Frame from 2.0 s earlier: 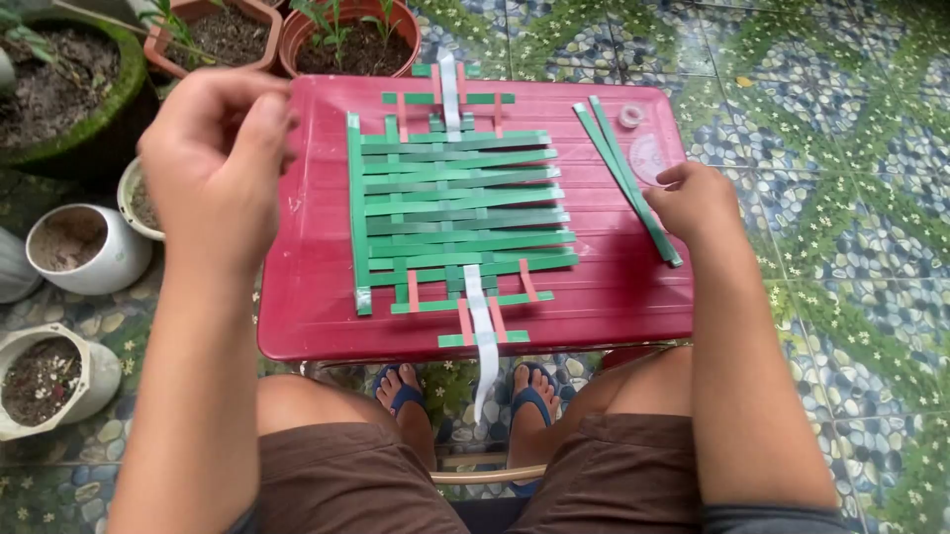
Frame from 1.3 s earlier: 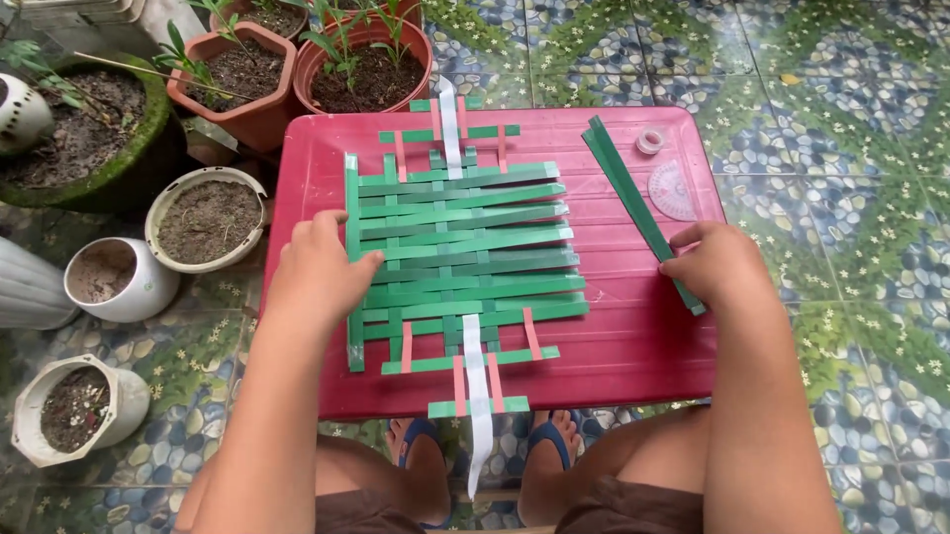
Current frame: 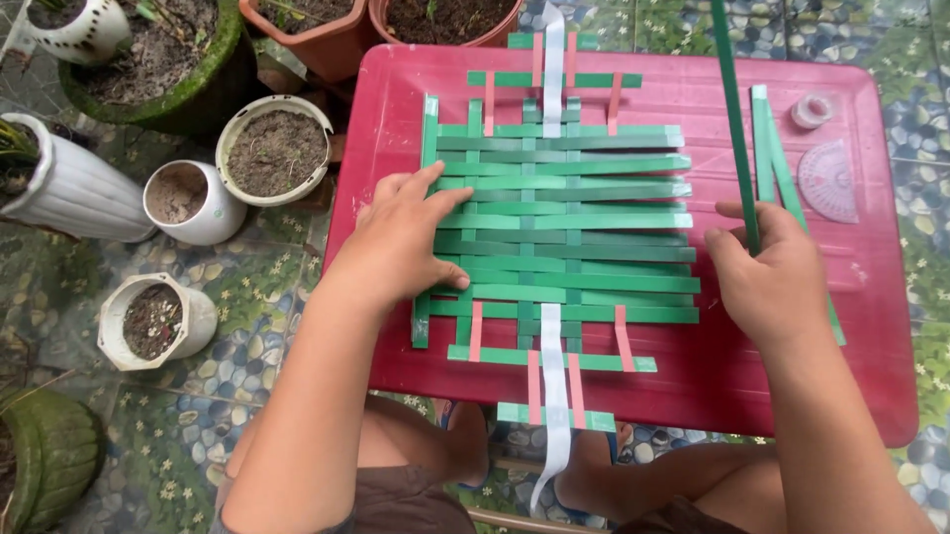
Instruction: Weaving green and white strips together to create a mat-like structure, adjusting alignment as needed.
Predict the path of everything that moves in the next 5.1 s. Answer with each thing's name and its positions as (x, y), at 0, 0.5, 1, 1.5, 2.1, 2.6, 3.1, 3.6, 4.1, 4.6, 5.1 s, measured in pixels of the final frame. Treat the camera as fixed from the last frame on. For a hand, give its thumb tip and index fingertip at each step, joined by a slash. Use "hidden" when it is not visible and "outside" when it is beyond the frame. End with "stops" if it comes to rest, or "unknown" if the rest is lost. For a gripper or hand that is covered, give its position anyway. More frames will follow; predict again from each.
green paper strip: (733, 111) (688, 134) (624, 132) (404, 81) (417, 143) (421, 144) (504, 100) (867, 159) (832, 221) (767, 245) (756, 237)
woven green paper mat with white and pink strips: (546, 230) (552, 227) (549, 223) (540, 225) (542, 229) (544, 227) (542, 223) (553, 227) (564, 235) (578, 233) (562, 227)
left hand: (465, 291)/(466, 191) (461, 225)/(433, 175) (455, 313)/(448, 201) (451, 331)/(442, 205) (449, 333)/(443, 208) (451, 334)/(444, 206) (447, 327)/(444, 207) (491, 267)/(479, 198) (629, 322)/(634, 313) (593, 271)/(601, 250) (451, 205)/(418, 180)
right hand: (717, 232)/(718, 214) (724, 228)/(700, 226) (681, 224)/(656, 220) (520, 130)/(496, 114) (509, 149)/(469, 122) (507, 151)/(466, 122) (549, 128)/(507, 88) (811, 262)/(794, 240) (813, 235)/(791, 248) (759, 262)/(743, 271) (752, 256)/(727, 263)

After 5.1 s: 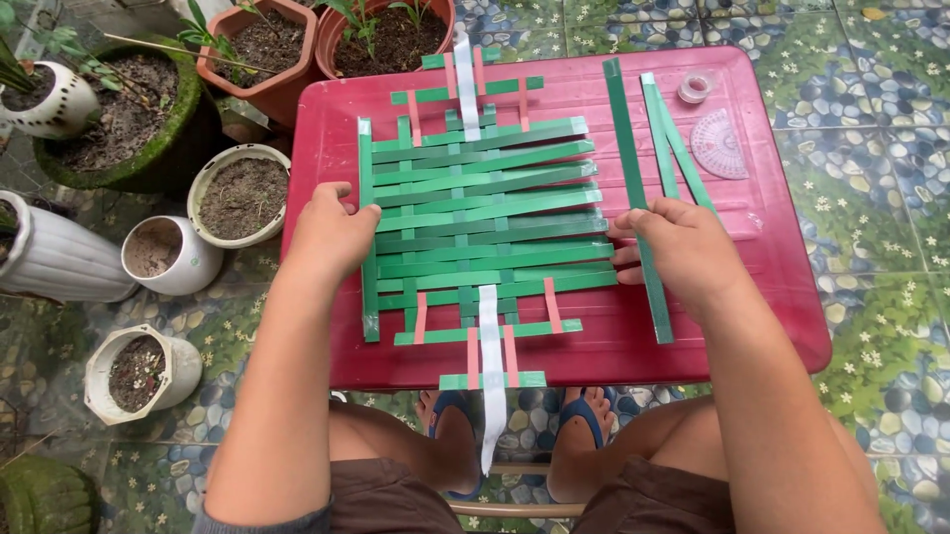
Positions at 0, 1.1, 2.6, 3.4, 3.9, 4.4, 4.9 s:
green paper strip: (635, 197) (600, 214) (590, 240) stops
woven green paper mat with white and pink strips: (479, 218) (432, 216) (429, 223) (437, 229) (439, 227) stops
left hand: (373, 210)/(345, 194) (487, 258)/(491, 252) (512, 276)/(514, 279) (521, 277)/(527, 281) (530, 277)/(531, 267) (534, 283)/(531, 266) (532, 298)/(535, 278)
right hand: (633, 214)/(619, 224) (591, 233)/(596, 220) (583, 264)/(605, 232) (589, 264)/(607, 224) (584, 271)/(596, 224) (573, 317)/(593, 232) (565, 324)/(594, 230)

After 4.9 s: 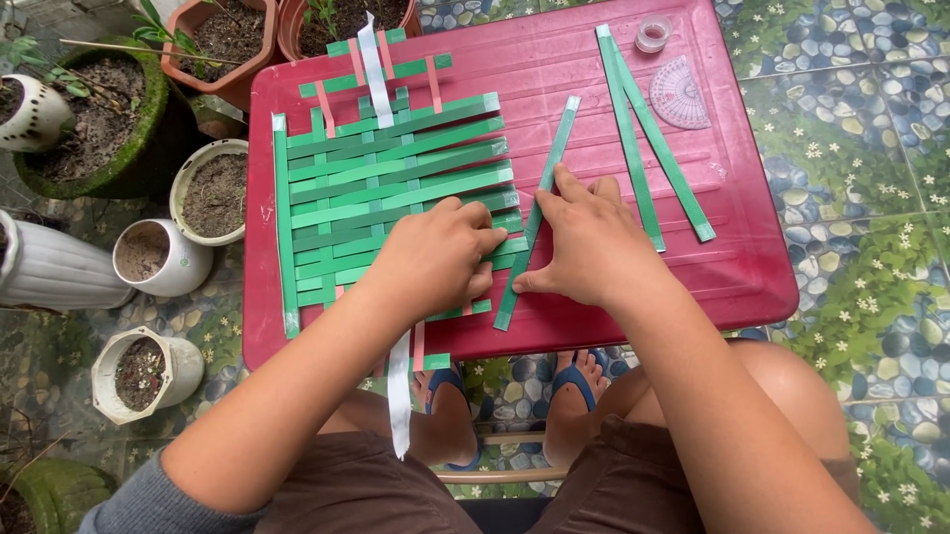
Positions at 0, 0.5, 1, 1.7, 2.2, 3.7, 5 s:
green paper strip: (536, 212) (535, 210) (534, 208) (534, 207) (531, 205) (523, 203) (517, 203)
left hand: (484, 268)/(488, 249) (483, 269)/(487, 255) (475, 223)/(471, 230) (489, 214)/(481, 217) (484, 221)/(477, 216) (471, 184)/(469, 193) (479, 220)/(480, 202)
right hand: (518, 291)/(544, 195) (512, 285)/(539, 191) (501, 290)/(543, 187) (504, 293)/(545, 187) (500, 294)/(540, 186) (495, 290)/(528, 184) (492, 292)/(525, 179)

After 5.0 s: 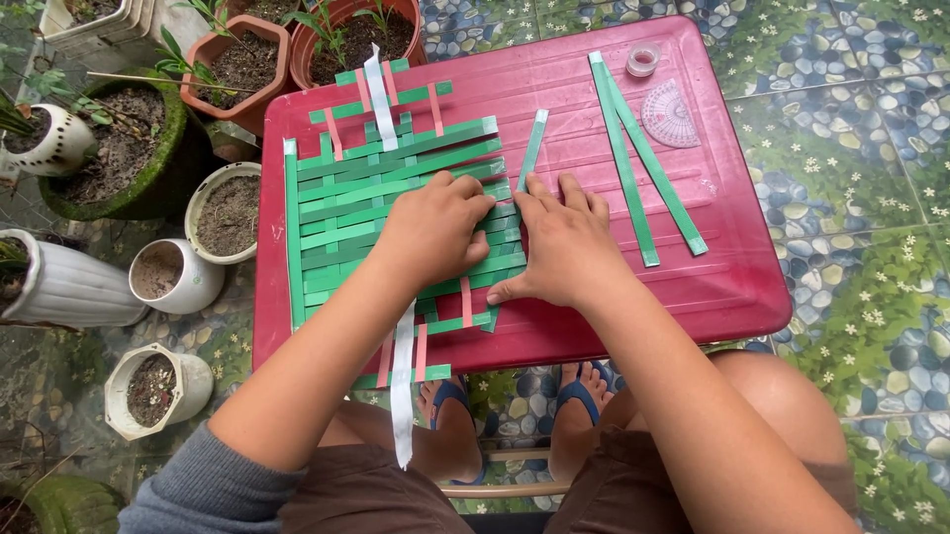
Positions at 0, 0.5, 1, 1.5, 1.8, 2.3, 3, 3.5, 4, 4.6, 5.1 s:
left hand: (477, 236)/(479, 219) (474, 236)/(478, 222) (468, 201)/(475, 197) (486, 185)/(479, 189) (490, 178)/(479, 182) (492, 186)/(482, 176) (477, 196)/(478, 185) (486, 196)/(476, 191) (484, 198)/(476, 197) (474, 170)/(478, 171) (476, 163)/(475, 161)

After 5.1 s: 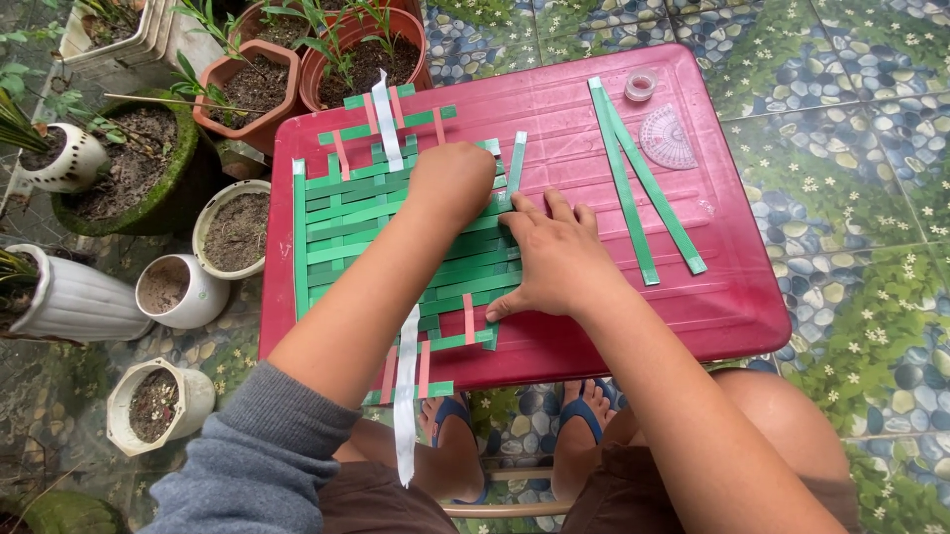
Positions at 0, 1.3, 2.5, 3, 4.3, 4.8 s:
left hand: (478, 183)/(477, 180) (478, 204)/(482, 186) (472, 190)/(481, 187) (471, 188)/(484, 184) (478, 170)/(472, 160) (482, 161)/(484, 160)

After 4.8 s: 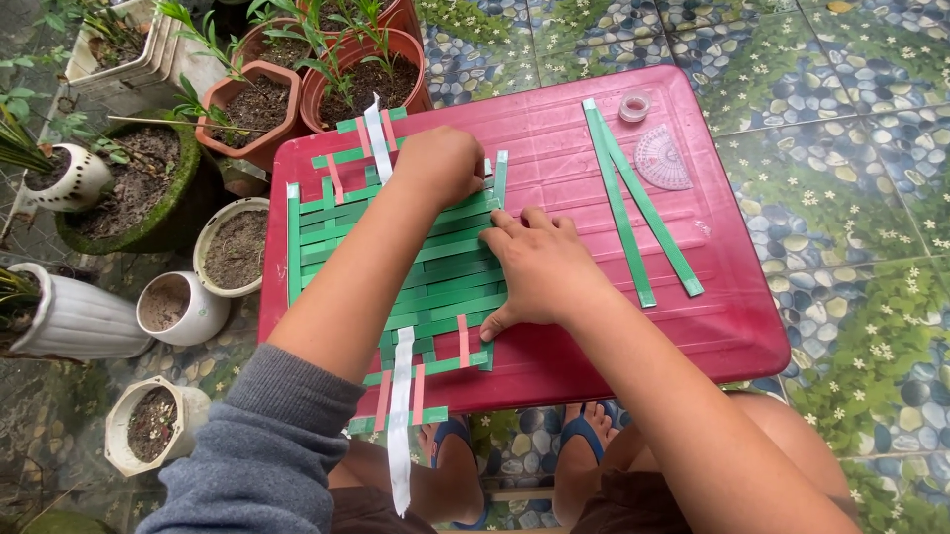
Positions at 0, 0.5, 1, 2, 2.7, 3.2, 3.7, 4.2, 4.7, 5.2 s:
left hand: (476, 181)/(478, 181) (477, 189)/(475, 172) (480, 191)/(471, 175) (477, 184)/(482, 181) (478, 206)/(479, 182) (479, 207)/(481, 181) (479, 206)/(479, 183) (476, 196)/(477, 181) (478, 164)/(480, 162) (483, 168)/(470, 152)
right hand: (483, 344)/(486, 237) (482, 345)/(487, 238) (483, 345)/(486, 239) (482, 346)/(485, 239) (480, 347)/(484, 237) (479, 346)/(483, 236) (478, 347)/(485, 214) (482, 345)/(481, 210) (483, 342)/(481, 217) (480, 341)/(482, 219)

